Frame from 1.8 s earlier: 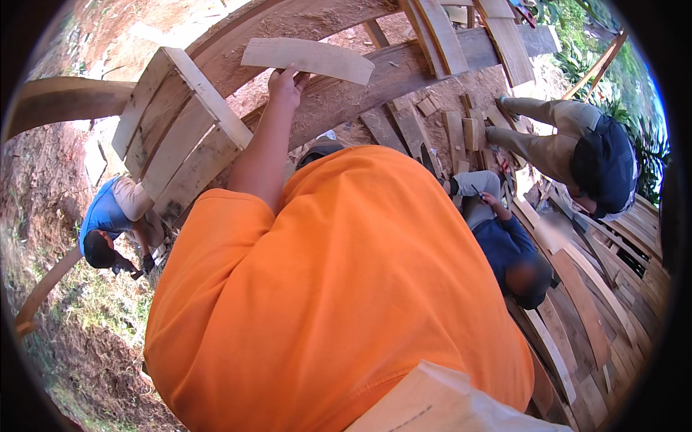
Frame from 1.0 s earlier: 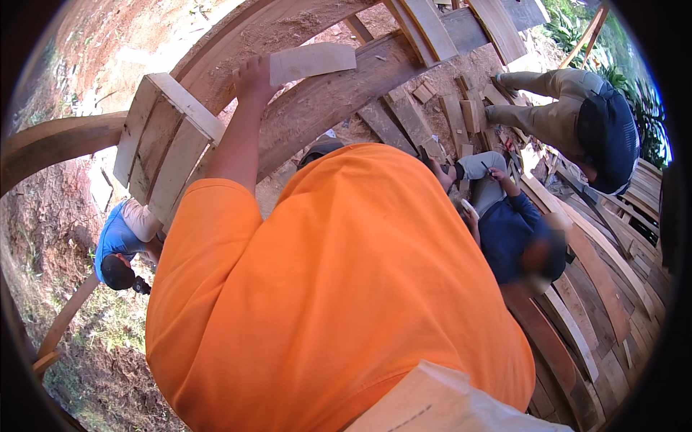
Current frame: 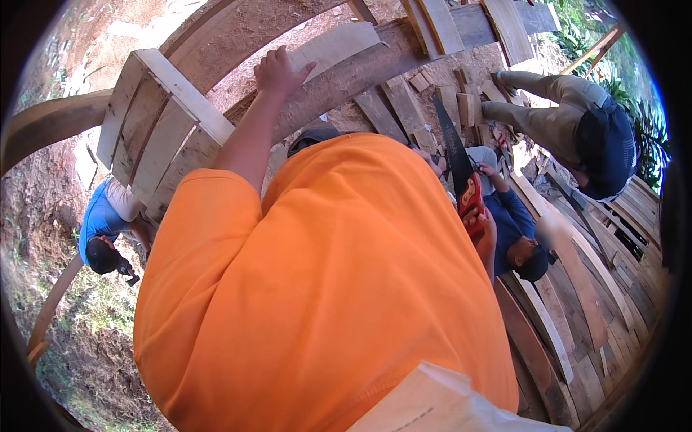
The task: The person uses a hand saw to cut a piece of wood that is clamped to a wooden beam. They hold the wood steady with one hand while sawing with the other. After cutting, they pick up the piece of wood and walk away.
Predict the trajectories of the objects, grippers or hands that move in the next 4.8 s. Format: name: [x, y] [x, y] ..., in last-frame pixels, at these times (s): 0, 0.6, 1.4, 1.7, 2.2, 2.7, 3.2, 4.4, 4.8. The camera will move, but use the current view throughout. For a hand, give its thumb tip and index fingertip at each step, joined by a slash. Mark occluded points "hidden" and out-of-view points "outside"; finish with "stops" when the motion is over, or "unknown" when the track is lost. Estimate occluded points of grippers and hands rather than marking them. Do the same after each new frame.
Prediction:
short pale wooden plank: [319, 51] [320, 54] [322, 53] [323, 53] [323, 56] [316, 61] [313, 61] [330, 69] [311, 70]
hand saw with red handle: [462, 167] [402, 72] [385, 59] [373, 54] [358, 54] [378, 64] [469, 77] [520, 105] [511, 98]
left hand: [312, 67]/[282, 52] [308, 58]/[289, 55] [308, 55]/[295, 54] [310, 55]/[295, 55] [311, 55]/[300, 55] [288, 65]/[269, 62] [282, 71]/[274, 65] [306, 50]/[299, 27] [286, 27]/[292, 23]
right hand: [482, 218]/[473, 212] [454, 112]/[458, 129] [446, 70]/[448, 75] [433, 65]/[429, 53] [411, 68]/[408, 55] [433, 84]/[427, 68] [543, 116]/[526, 88] [558, 145]/[549, 122] [548, 136]/[539, 116]

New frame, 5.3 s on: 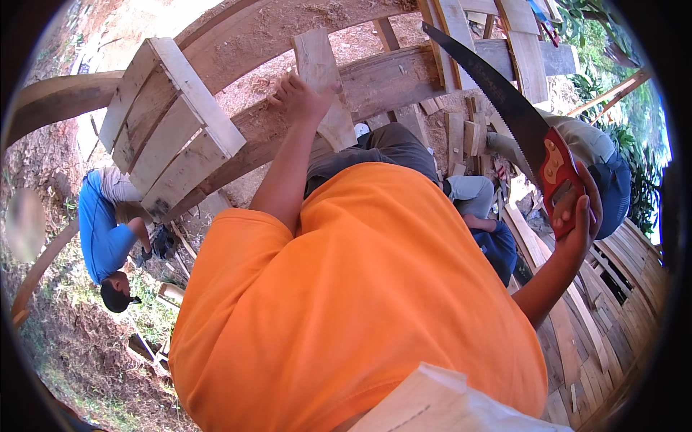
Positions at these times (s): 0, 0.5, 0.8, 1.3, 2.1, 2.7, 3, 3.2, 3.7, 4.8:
short pale wooden plank: [327, 86] [307, 85] [298, 89] [292, 81] [306, 97] [302, 100] [303, 100] [304, 100] [304, 102] [307, 109]
hand saw with red handle: [528, 127] [458, 86] [381, 55] [423, 6] [342, 43] [333, 42] [338, 41] [343, 41] [335, 50] [274, 71]
left hand: [337, 86]/[291, 70] [324, 99]/[281, 73] [321, 94]/[273, 83] [313, 83]/[272, 87] [295, 74]/[271, 88] [293, 78]/[276, 89] [294, 77]/[276, 89] [294, 77]/[277, 89] [294, 79]/[276, 90] [295, 76]/[272, 84]
right hand: [586, 196]/[578, 164] [556, 145]/[537, 104] [488, 74]/[462, 45] [519, 18]/outside [409, 34]/[377, 19] [412, 31]/[375, 20] [414, 31]/[375, 19] [420, 31]/[382, 19] [402, 43]/[367, 32] [307, 66]/[286, 62]

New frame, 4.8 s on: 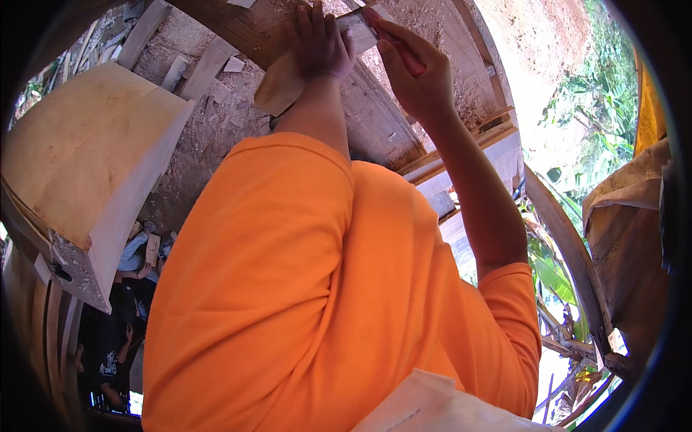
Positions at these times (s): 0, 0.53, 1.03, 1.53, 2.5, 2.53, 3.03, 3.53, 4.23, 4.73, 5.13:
hand saw with red handle: [368, 18] [374, 44] [433, 100] [363, 16] [397, 44] [400, 48] [437, 89] [381, 36] [360, 19] [343, 4] outside
right hand: [385, 56]/[383, 30] [394, 86]/[393, 64] [468, 169]/[467, 136] [377, 32]/[372, 11] [435, 79]/[427, 56] [437, 84]/[431, 61] [477, 148]/[474, 117] [405, 63]/[398, 37] [376, 56]/[376, 33] outside outside

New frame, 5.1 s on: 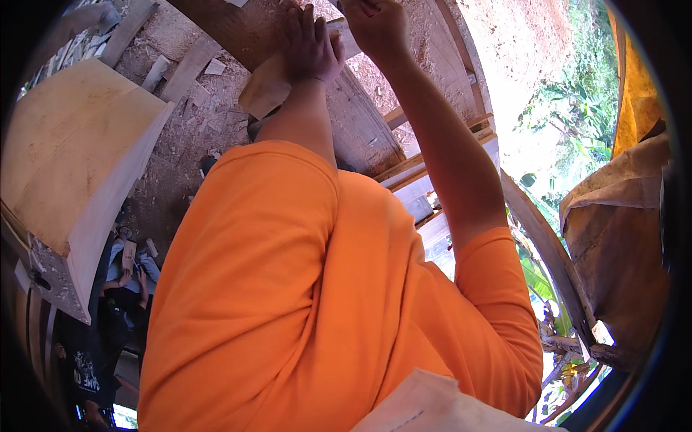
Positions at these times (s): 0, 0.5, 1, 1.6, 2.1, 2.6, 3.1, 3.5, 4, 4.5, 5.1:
hand saw with red handle: [348, 5] [369, 23] [406, 66] [362, 28] [368, 48] [342, 16] [374, 51] [355, 20] [394, 33] [421, 62] [349, 12]
right hand: outside [400, 42]/[394, 27] [447, 112]/[438, 89] [369, 24]/[360, 16] [383, 95]/[380, 80] outside [391, 105]/[401, 74] [385, 79]/[395, 44] [443, 77]/[446, 56] [462, 127]/[462, 96] [359, 8]/outside

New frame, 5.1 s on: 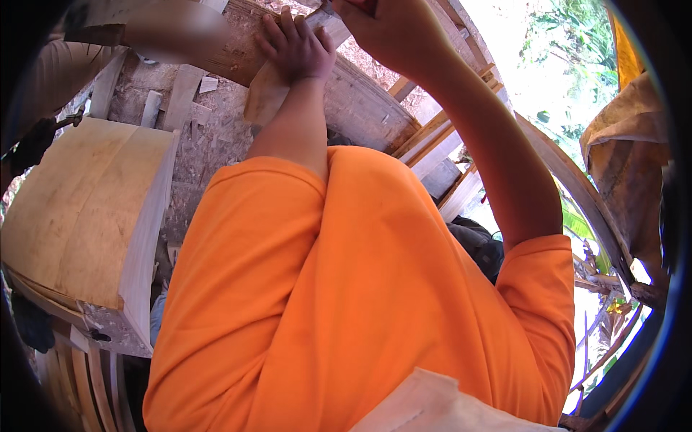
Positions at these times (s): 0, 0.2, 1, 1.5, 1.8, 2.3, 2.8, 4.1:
short pale wooden plank: [290, 63] [299, 65] [305, 73] [286, 67] [319, 76] [404, 115] [415, 135] [455, 200]
hand saw with red handle: [330, 9] [333, 6] [336, 5] [341, 11] [453, 73] [480, 154] [476, 157] [506, 190]
left hand: [319, 30]/[298, 19] [326, 28]/[305, 16] [322, 28]/[301, 11] [324, 29]/[299, 11] [319, 28]/[294, 10] [315, 2]/outside [313, 12]/[309, 0] outside
right hand: [339, 2]/outside outside [365, 40]/[356, 4] [380, 46]/[377, 18] [499, 151]/[516, 116] [493, 211]/[508, 187] [488, 207]/[500, 182] [498, 215]/[513, 191]

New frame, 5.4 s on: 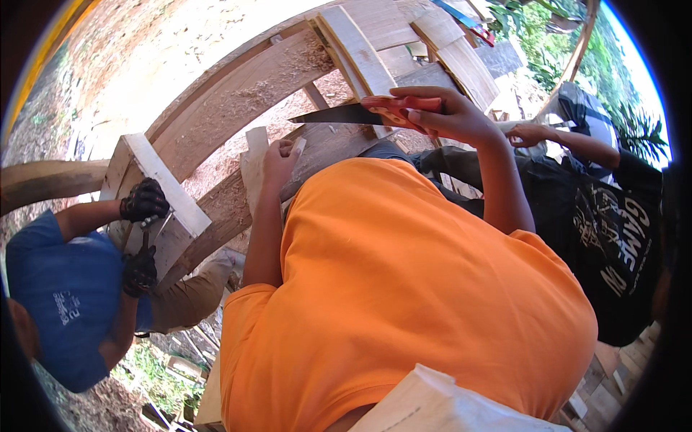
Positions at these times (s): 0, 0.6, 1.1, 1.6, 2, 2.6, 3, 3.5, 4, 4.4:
short pale wooden plank: [254, 173] [262, 160] [259, 187] [264, 191] [252, 175] [263, 170] [257, 167] [268, 157] [264, 165] [248, 172]
hand saw with red handle: [362, 113] [384, 87] [360, 77] [355, 87] [356, 94] [358, 91] [354, 91] [352, 72] [317, 93] [280, 106]
left hand: [298, 150]/[290, 144] [267, 158]/[240, 157] [271, 209]/[240, 221] [273, 211]/[264, 216] [267, 201]/[250, 192] [255, 165]/[228, 169] [231, 152]/[225, 154] [248, 166]/[250, 168] [289, 166]/[241, 164] [291, 159]/[241, 162]
right hand: [409, 115]/[393, 92] [439, 73]/[419, 62] [425, 52]/[398, 40] [412, 61]/[385, 50] [412, 71]/[385, 57] [416, 69]/[389, 56] [413, 67]/[384, 55] [408, 46]/[379, 37] [378, 60]/[351, 52] [330, 79]/[306, 70]

